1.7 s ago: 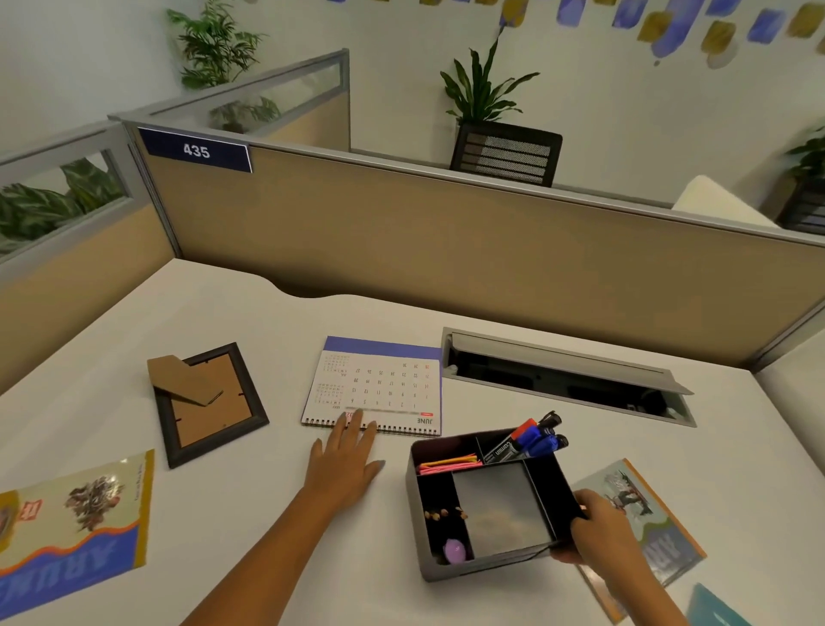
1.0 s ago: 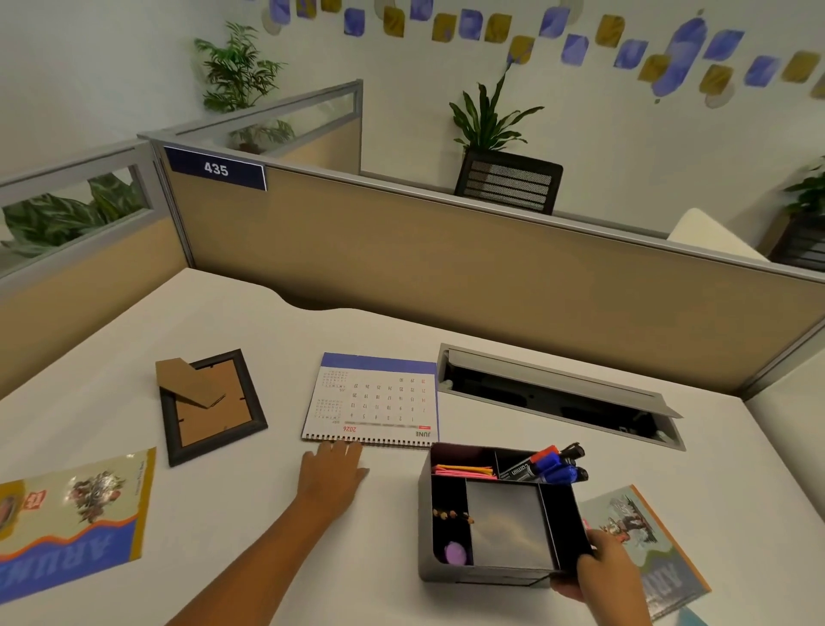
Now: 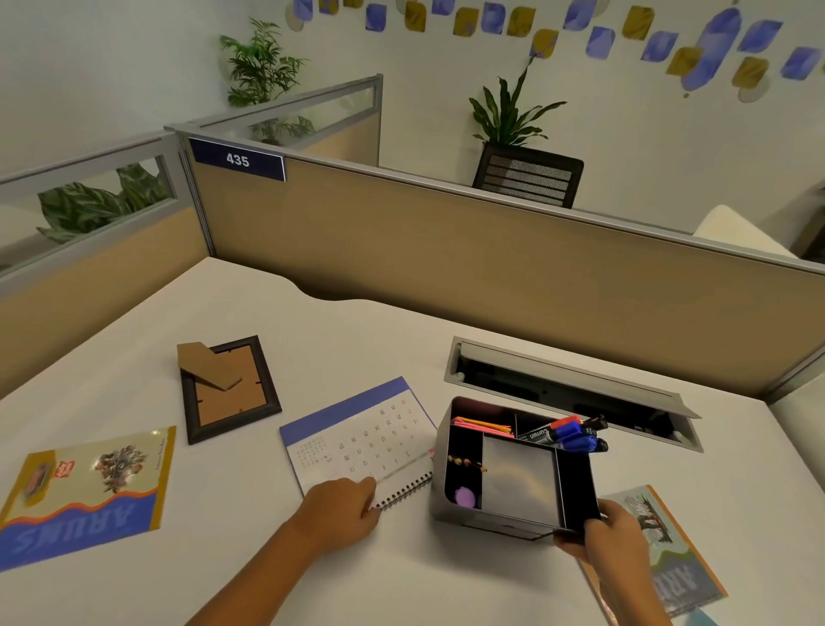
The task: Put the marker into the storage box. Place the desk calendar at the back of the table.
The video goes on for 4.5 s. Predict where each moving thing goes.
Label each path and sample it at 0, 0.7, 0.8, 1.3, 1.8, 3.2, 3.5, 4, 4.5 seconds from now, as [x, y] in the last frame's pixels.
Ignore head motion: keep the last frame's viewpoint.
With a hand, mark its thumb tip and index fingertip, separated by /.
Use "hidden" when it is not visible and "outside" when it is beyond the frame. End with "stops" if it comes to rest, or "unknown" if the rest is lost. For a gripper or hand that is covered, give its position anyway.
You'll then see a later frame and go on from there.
black desk organizer with markers: [516, 474] [419, 429] [409, 412] [397, 339] [400, 329] [403, 324] stops
spiral desk calendar: [362, 445] [379, 535] [379, 535] [379, 535] [379, 535] [379, 535] [379, 535] [372, 529] [378, 527]
left hand: [379, 504]/[367, 504] [356, 404]/[366, 403] [344, 384]/[357, 392] [342, 323]/[349, 307] [353, 314]/[357, 300] [369, 336]/[357, 317] [331, 372]/[324, 359] [268, 503]/[260, 473] [260, 542]/[258, 530]
right hand: [589, 540]/[576, 509] [485, 472]/[482, 447] [472, 451]/[469, 429] [444, 360]/[442, 353] [433, 348]/[439, 342] [417, 353]/[449, 339] [418, 405]/[446, 393] [413, 529]/[443, 515] [402, 559]/[426, 575]

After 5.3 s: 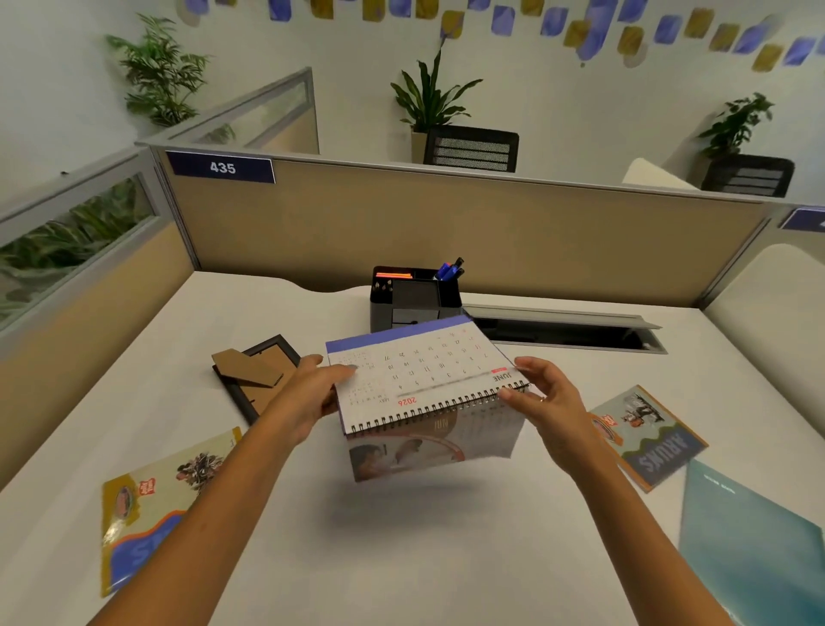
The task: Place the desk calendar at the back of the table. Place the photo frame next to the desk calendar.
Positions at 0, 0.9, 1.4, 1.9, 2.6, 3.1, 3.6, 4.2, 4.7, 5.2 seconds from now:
spiral desk calendar: [425, 385] [479, 388] [432, 375] [300, 341] [211, 290] [206, 290] [202, 286] [194, 283] stops
left hand: [356, 368]/[336, 361] [433, 312]/[448, 315] [362, 294]/[353, 312] [194, 271]/[191, 296] [120, 229]/[120, 246] [120, 230]/[120, 246] [100, 241]/[98, 241] [220, 383]/[207, 372] [249, 369]/[247, 363] [257, 367]/[249, 381]
right hand: [498, 388]/[511, 363] [558, 325]/[554, 327] [502, 318]/[502, 318] [355, 275]/[359, 293] [248, 236]/[253, 254] [247, 244]/[252, 259] [254, 257]/[273, 270] [307, 384]/[331, 381] [312, 400]/[328, 392] [314, 405]/[329, 398]

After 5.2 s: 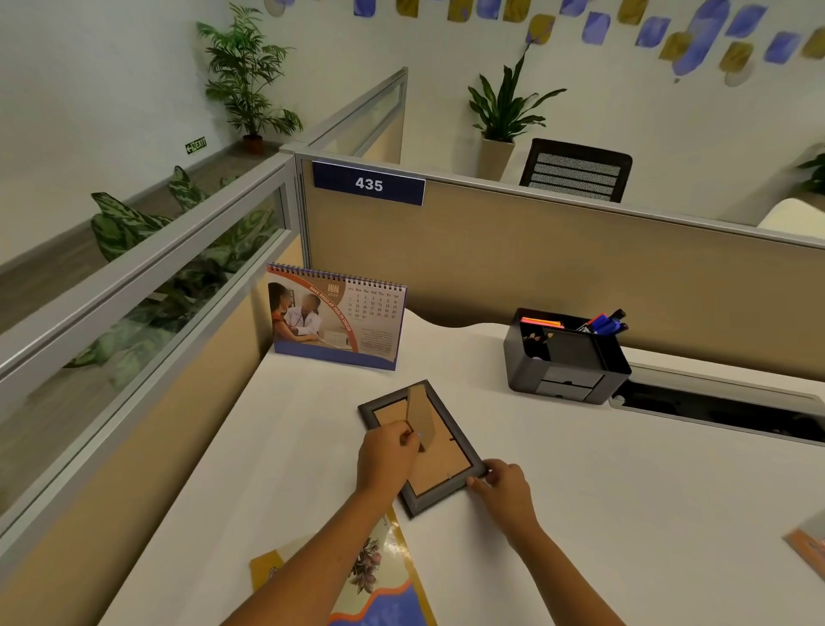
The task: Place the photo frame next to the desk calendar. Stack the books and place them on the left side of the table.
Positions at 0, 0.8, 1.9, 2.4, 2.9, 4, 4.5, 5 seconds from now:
black photo frame: [421, 445] [444, 415] [466, 361] [473, 331] stops
left hand: [416, 432]/[412, 451] [417, 381]/[417, 384] [445, 324]/[448, 338] [454, 292]/[458, 310] [454, 303]/[455, 317] [446, 340]/[427, 345] [396, 458]/[374, 435] [319, 588]/[301, 560]
right hand: [466, 478]/[477, 467] [489, 421]/[481, 400] [497, 371]/[494, 361] [500, 343]/[501, 334] [488, 361]/[506, 337] [482, 406]/[509, 379] [464, 501]/[478, 463] [402, 624]/[430, 553]

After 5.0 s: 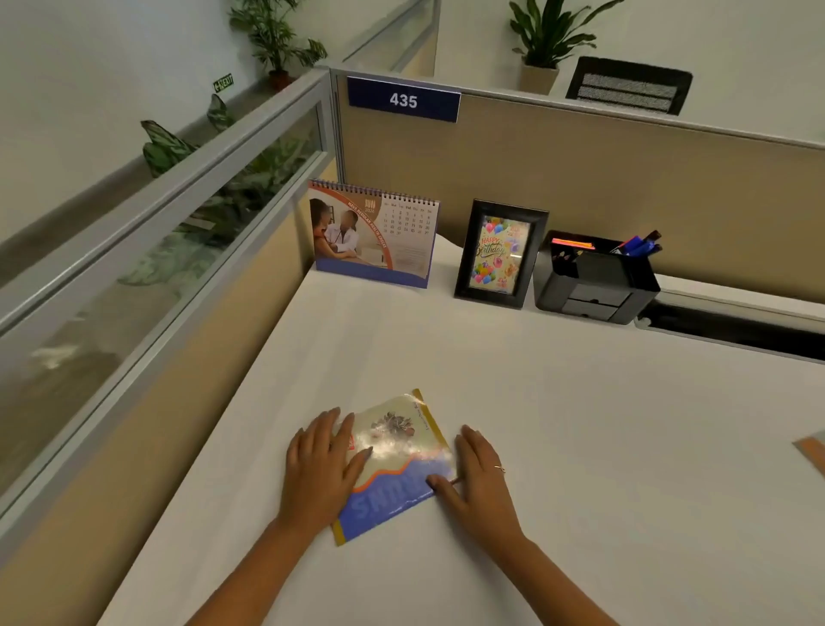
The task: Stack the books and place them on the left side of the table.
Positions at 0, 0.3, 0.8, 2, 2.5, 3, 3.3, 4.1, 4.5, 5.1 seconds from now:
yellow and blue Aruns notebook: [380, 465] [395, 453] [429, 458] [525, 440] [528, 441] [531, 448] [528, 444] [507, 458] [516, 435] [513, 428]
grey and orange Aruns notebook: [812, 450] [812, 450] [812, 450] [812, 444] [755, 453] [741, 439] [716, 416] [703, 438] [721, 419] [680, 470]
left hand: [364, 446]/[348, 431] [375, 447]/[362, 430] [426, 420]/[407, 401] [612, 437]/[604, 442] [614, 437]/[601, 439] [598, 443]/[595, 456] [602, 420]/[599, 413] [648, 496]/[571, 435] [604, 483]/[586, 401] [580, 444]/[567, 383]
right hand: [434, 470]/[457, 431] [434, 472]/[455, 439] [504, 442]/[497, 446] [815, 477]/[808, 464] [774, 487]/outside [811, 465]/[815, 453] [806, 438]/[797, 426] [757, 465]/[748, 461] [786, 451]/[780, 437] [691, 397]/[688, 405]

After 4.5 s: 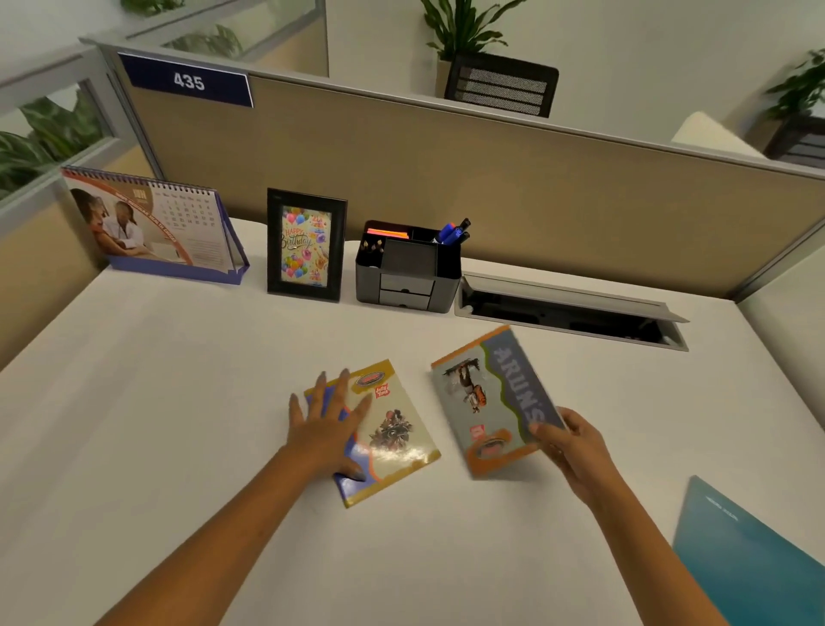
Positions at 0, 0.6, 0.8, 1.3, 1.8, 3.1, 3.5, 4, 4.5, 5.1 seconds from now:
yellow and blue Aruns notebook: [371, 430] [367, 422] [359, 403] [386, 380] [419, 370] [373, 429] hidden hidden hidden hidden
grey and orange Aruns notebook: [498, 400] [441, 453] [406, 454] [385, 439] [403, 446] [356, 432] [373, 440] [409, 479] stops
large teal notebook: [751, 561] [751, 561] [751, 561] [751, 561] [751, 561] [751, 561] [751, 561] [726, 598] [674, 576] [574, 557]
left hand: [371, 475]/[367, 392] [351, 438]/[343, 375] [348, 414]/[333, 401] [360, 424]/[331, 417] [368, 414]/[370, 411] [338, 440]/[324, 414] [361, 465]/[343, 430] [488, 551]/[472, 527] [497, 580]/[476, 544] [521, 547]/[497, 489]
right hand: [527, 427]/[535, 414] [441, 382]/[444, 389] [398, 388]/[412, 395] [432, 416]/[458, 403] [424, 448]/[440, 427] [404, 454]/[417, 447] [477, 479]/[485, 456] [714, 557]/[757, 545] [688, 557]/[719, 544] [629, 525]/[629, 508]

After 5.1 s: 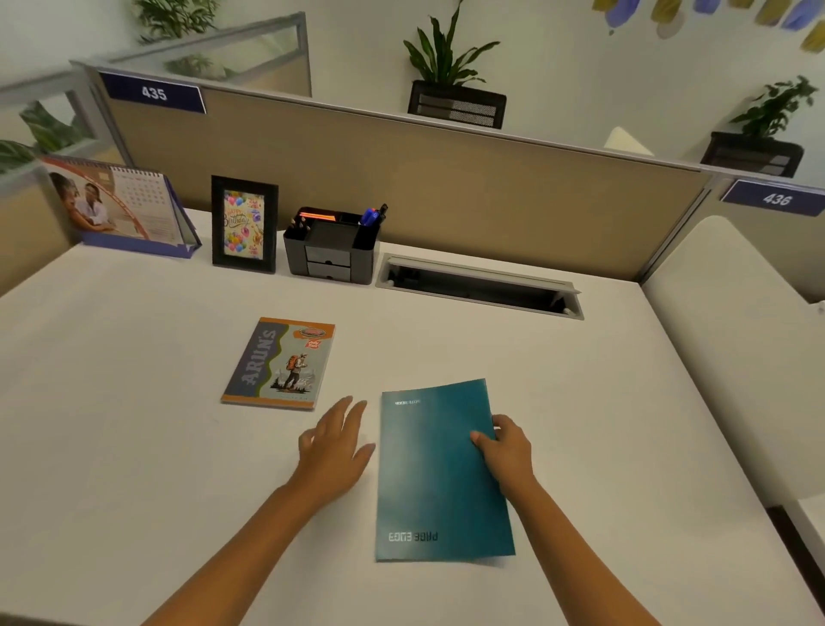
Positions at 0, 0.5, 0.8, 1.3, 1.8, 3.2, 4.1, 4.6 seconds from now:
grey and orange Aruns notebook: [280, 363] [280, 363] [280, 363] [280, 363] [279, 359] [212, 352] [210, 331] [226, 328]
large teal notebook: [441, 470] [457, 404] [419, 333] [255, 300] [187, 322] [190, 348] [204, 301] [221, 292]
left hand: [374, 439]/[363, 397] [416, 340]/[419, 341] [365, 310]/[358, 319] [218, 320]/[226, 325] [155, 338]/[158, 346] [169, 345]/[184, 366] [176, 339]/[177, 327] [190, 347]/[187, 339]
right hand: [475, 431]/[482, 422] [429, 349]/[426, 339] [460, 320]/[539, 279] [334, 324]/[327, 340] [289, 361]/[341, 368] [238, 347]/[257, 342] [237, 341]/[264, 314] [243, 353]/[265, 331]

